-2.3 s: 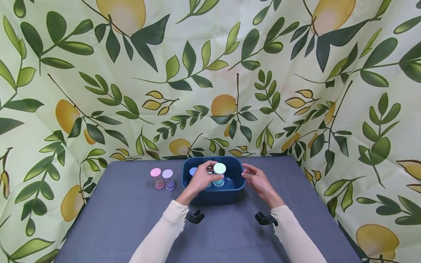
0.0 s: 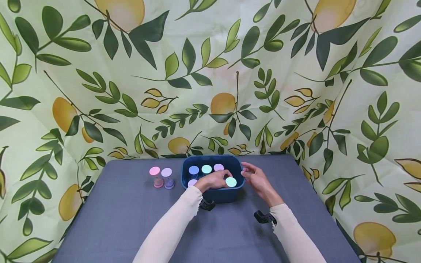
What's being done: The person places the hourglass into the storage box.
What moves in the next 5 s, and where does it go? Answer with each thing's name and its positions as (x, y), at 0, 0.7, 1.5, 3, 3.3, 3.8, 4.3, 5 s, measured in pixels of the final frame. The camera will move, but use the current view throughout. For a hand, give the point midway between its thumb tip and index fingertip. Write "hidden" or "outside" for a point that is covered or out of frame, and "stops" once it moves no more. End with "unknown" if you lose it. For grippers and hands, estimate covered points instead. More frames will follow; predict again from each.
left hand: (234, 186) (232, 186) (232, 186) (224, 177) (219, 176) (205, 174) (188, 168) (166, 168)

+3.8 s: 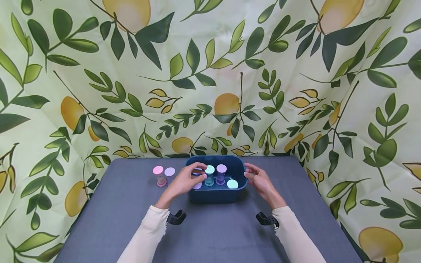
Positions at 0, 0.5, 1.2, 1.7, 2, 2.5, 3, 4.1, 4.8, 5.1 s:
pink hourglass: (160, 176) (160, 176) (160, 176) (160, 176) (160, 176) (160, 176) (160, 176) (159, 176) (153, 173) (151, 172)
left hand: (208, 174) (191, 168) (169, 167) (155, 166) (153, 168) (154, 171) (156, 171) (157, 172) (150, 168) (149, 166)

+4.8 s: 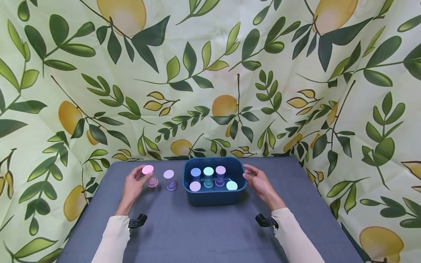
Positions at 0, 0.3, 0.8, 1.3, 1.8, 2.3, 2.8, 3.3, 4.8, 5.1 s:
pink hourglass: (151, 176) (149, 175) (151, 168) (159, 166) (172, 163) (188, 163) (202, 168) (209, 172) (216, 181) (216, 183)
left hand: (149, 171) (147, 169) (149, 161) (159, 160) (172, 157) (190, 157) (204, 163) (212, 168) (220, 179) (220, 182)

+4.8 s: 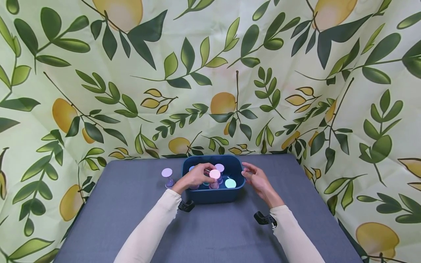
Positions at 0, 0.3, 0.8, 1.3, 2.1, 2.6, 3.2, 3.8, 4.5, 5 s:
left hand: (218, 178) (219, 180) (221, 184) (222, 186) (223, 188) (224, 187) (222, 185) (215, 175) (198, 168) (182, 165)

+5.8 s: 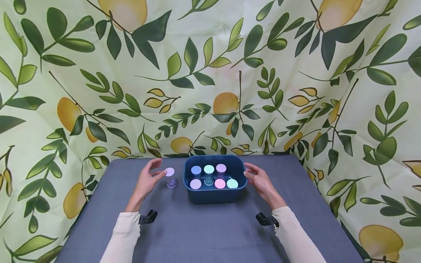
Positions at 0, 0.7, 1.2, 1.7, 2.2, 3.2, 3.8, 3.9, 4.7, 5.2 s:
lavender hourglass: (170, 178) (170, 178) (171, 178) (171, 177) (171, 178) (165, 170) (169, 164) (170, 163) (189, 163) (199, 165)
left hand: (165, 166) (167, 173) (170, 174) (171, 174) (170, 174) (164, 165) (167, 160) (168, 159) (187, 157) (200, 160)

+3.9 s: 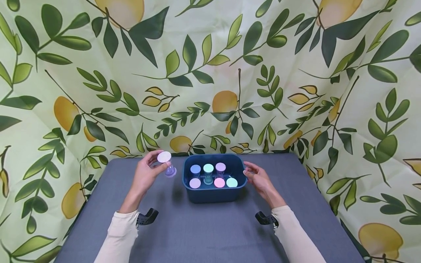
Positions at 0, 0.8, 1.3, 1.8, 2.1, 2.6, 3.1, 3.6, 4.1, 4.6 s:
lavender hourglass: (168, 164) (185, 163) (196, 165) (203, 169) (205, 170) (206, 173) (207, 175) (207, 177) (206, 180) (208, 181)
left hand: (167, 158) (186, 157) (199, 160) (206, 164) (207, 166) (209, 169) (210, 172) (209, 176) (209, 179) (210, 183)

